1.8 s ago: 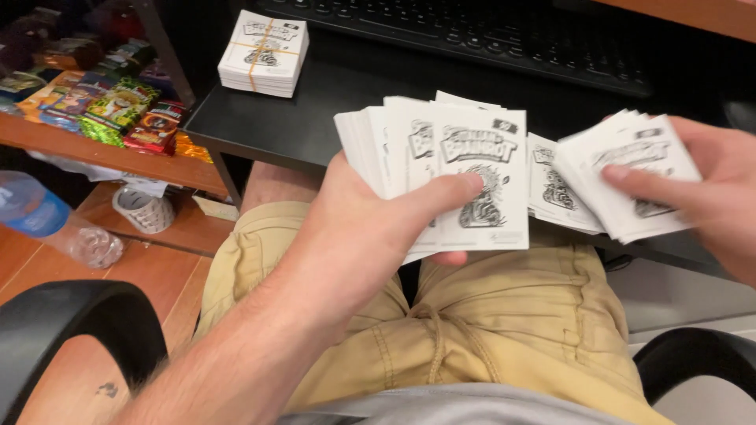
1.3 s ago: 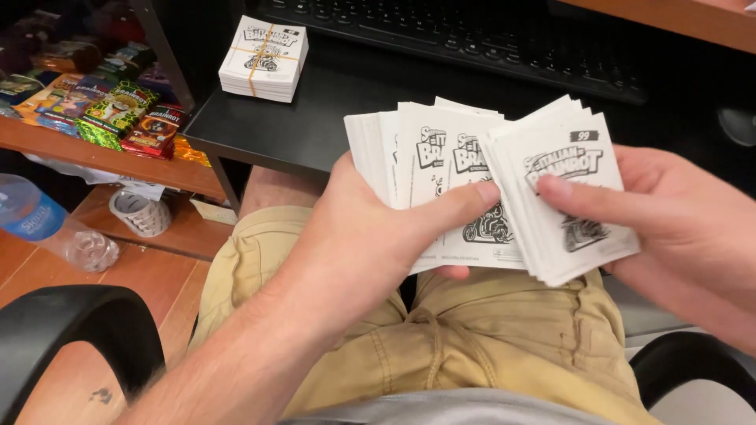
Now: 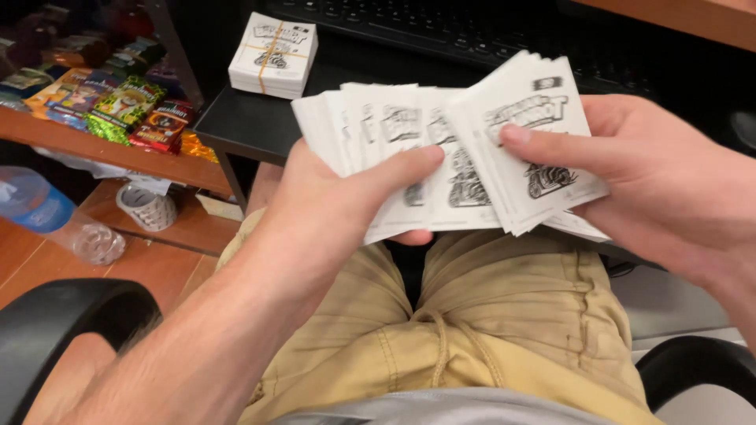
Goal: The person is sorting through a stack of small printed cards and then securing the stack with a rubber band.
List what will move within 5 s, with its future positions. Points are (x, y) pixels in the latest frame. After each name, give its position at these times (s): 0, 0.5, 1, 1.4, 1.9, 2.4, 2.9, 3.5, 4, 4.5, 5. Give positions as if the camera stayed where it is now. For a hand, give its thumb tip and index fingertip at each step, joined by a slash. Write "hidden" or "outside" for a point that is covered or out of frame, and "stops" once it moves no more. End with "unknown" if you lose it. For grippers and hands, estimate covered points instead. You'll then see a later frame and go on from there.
fanned stack of white printed cards: (399, 156) (425, 159) (406, 156) (421, 157) (446, 172) (435, 174) (427, 170) (425, 171) (422, 173) (406, 160) (408, 161)
stack of white printed cards, number 99 on top: (528, 142) (561, 154) (562, 121) (573, 118) (611, 157) (641, 189) (580, 189) (575, 193) (565, 193) (591, 117) (553, 158)
left hand: (435, 148)/(432, 129) (472, 168)/(466, 140) (443, 156)/(443, 137) (447, 163)/(440, 133) (477, 171)/(482, 159) (455, 163)/(472, 165) (487, 175)/(486, 160) (478, 165)/(474, 153) (471, 165)/(465, 155) (446, 156)/(441, 146) (444, 145)/(449, 137)
right hand: (532, 111)/(492, 108) (552, 120)/(507, 118) (563, 115)/(519, 109) (545, 120)/(516, 111) (565, 135)/(536, 121) (618, 181)/(608, 157) (545, 121)/(509, 101) (551, 133)/(501, 111) (599, 156)/(544, 129) (580, 120)/(551, 80) (533, 152)/(502, 112)

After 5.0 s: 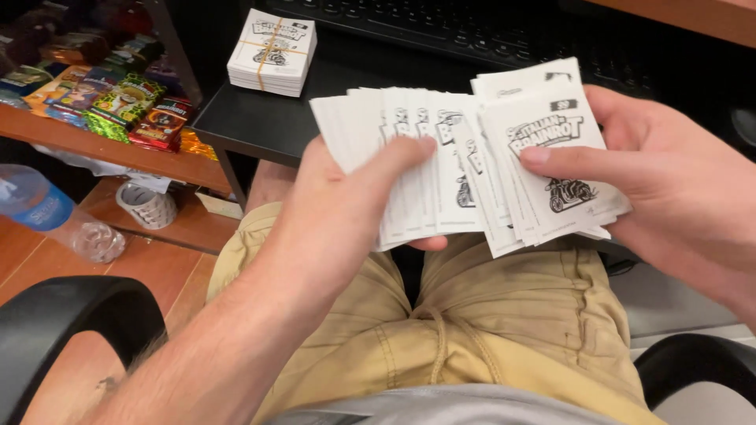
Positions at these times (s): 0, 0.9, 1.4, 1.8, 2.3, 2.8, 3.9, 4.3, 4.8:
fanned stack of white printed cards: (402, 163) (407, 164) (384, 153) (371, 152) (393, 159) (438, 181) (406, 145) (412, 158) (390, 158)
stack of white printed cards, number 99 on top: (546, 159) (549, 158) (580, 91) (555, 108) (540, 150) (646, 155) (591, 162) (595, 134) (571, 98)
left hand: (437, 147)/(443, 139) (454, 160)/(448, 144) (417, 149)/(411, 130) (381, 130)/(393, 122) (424, 147)/(421, 134) (470, 174)/(472, 168) (449, 139)/(444, 127) (459, 153)/(451, 149) (423, 153)/(419, 143)
right hand: (526, 153)/(495, 114) (524, 149)/(485, 106) (569, 93)/(549, 55) (531, 115)/(525, 81) (536, 122)/(497, 77) (613, 152)/(603, 116) (576, 146)/(531, 106) (567, 134)/(513, 99) (562, 98)/(542, 68)

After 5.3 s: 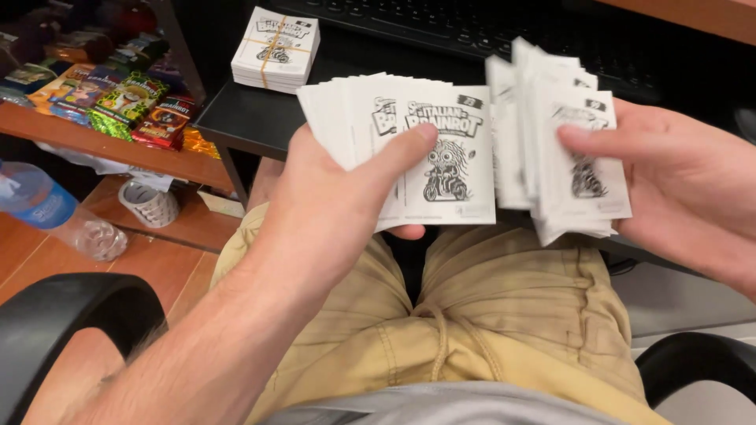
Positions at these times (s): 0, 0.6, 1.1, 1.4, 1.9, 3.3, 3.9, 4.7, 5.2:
fanned stack of white printed cards: (405, 148) (388, 152) (397, 166) (419, 170) (427, 173) (419, 148) (405, 138) (396, 147) (405, 150)
stack of white printed cards, number 99 on top: (565, 148) (541, 118) (536, 154) (554, 168) (652, 158) (560, 180) (617, 119) (533, 153) (556, 132)
left hand: (433, 135)/(429, 129) (437, 151)/(439, 144) (455, 164)/(452, 149) (478, 169)/(474, 150) (448, 160)/(459, 164) (471, 130)/(454, 130) (439, 120)/(428, 124) (444, 132)/(434, 132) (460, 148)/(445, 132)
right hand: (539, 114)/(504, 77) (551, 115)/(506, 87) (548, 114)/(498, 77) (548, 101)/(506, 60) (648, 178)/(649, 132) (548, 104)/(511, 64) (614, 109)/(573, 81) (550, 100)/(503, 76) (580, 97)/(539, 82)

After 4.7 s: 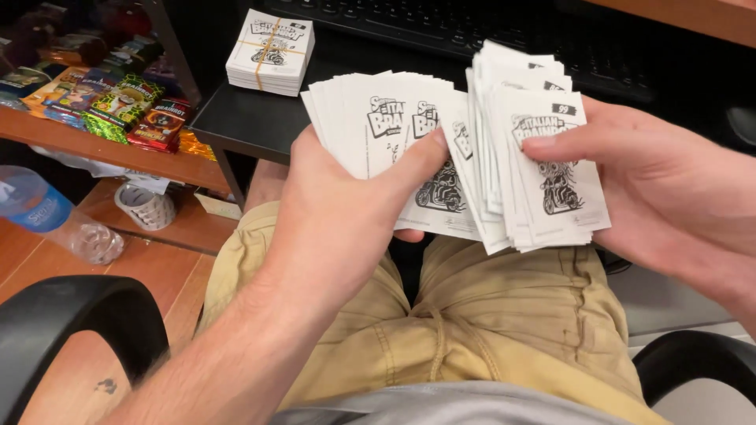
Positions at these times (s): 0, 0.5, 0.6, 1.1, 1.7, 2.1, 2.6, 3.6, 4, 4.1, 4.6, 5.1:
fanned stack of white printed cards: (396, 148) (405, 150) (409, 149) (423, 164) (416, 161) (415, 148) (403, 146) (415, 150) (426, 162) (427, 163) (408, 158) (407, 150)
stack of white printed cards, number 99 on top: (532, 153) (555, 132) (556, 152) (648, 165) (556, 197) (561, 193) (541, 199) (564, 195) (571, 220) (569, 217) (551, 218) (556, 224)
left hand: (443, 133)/(433, 132) (459, 149)/(444, 132) (450, 136)/(452, 136) (464, 148)/(444, 147) (462, 143)/(446, 142) (440, 121)/(442, 143) (449, 124)/(440, 127) (458, 128)/(436, 127) (447, 131)/(453, 161) (458, 136)/(442, 137) (432, 130)/(441, 143) (438, 125)/(425, 154)
right hand: (549, 100)/(502, 77) (579, 98)/(538, 82) (563, 102)/(517, 86) (628, 171)/(626, 128) (449, 72)/(424, 40) (379, 41)/(345, 28) (538, 189)/(470, 156) (428, 68)/(369, 46) (339, 2)/(303, 0) outside outside outside

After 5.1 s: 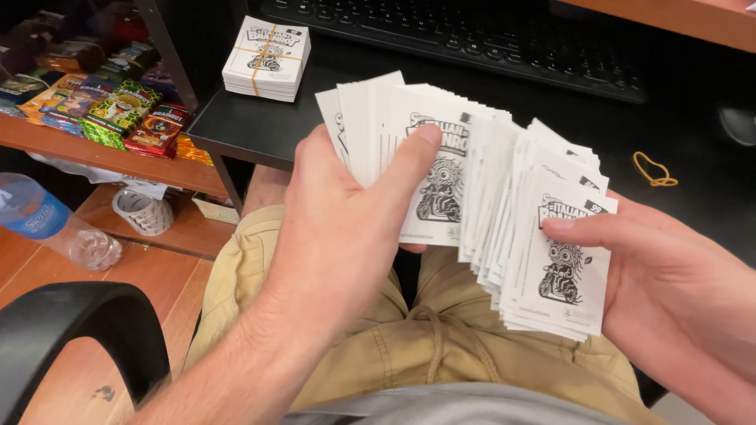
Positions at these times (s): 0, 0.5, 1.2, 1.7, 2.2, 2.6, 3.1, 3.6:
fanned stack of white printed cards: (402, 157) (416, 160) (399, 156) (380, 149) (390, 154) (369, 146) (379, 143) (377, 143)
stack of white printed cards, number 99 on top: (547, 234) (568, 213) (591, 134) (552, 139) (544, 143) (500, 191) (536, 143) (569, 107)
left hand: (431, 132)/(419, 160) (446, 134)/(429, 131) (426, 131)/(411, 145) (417, 130)/(413, 142) (427, 135)/(411, 143) (402, 120)/(392, 167) (414, 124)/(411, 134) (402, 128)/(382, 127)
right hand: outside (576, 204)/(502, 156) (587, 116)/(525, 82) (574, 113)/(518, 87) (575, 100)/(523, 73) (521, 139)/(460, 112) (513, 131)/(463, 109) (575, 96)/(527, 80)

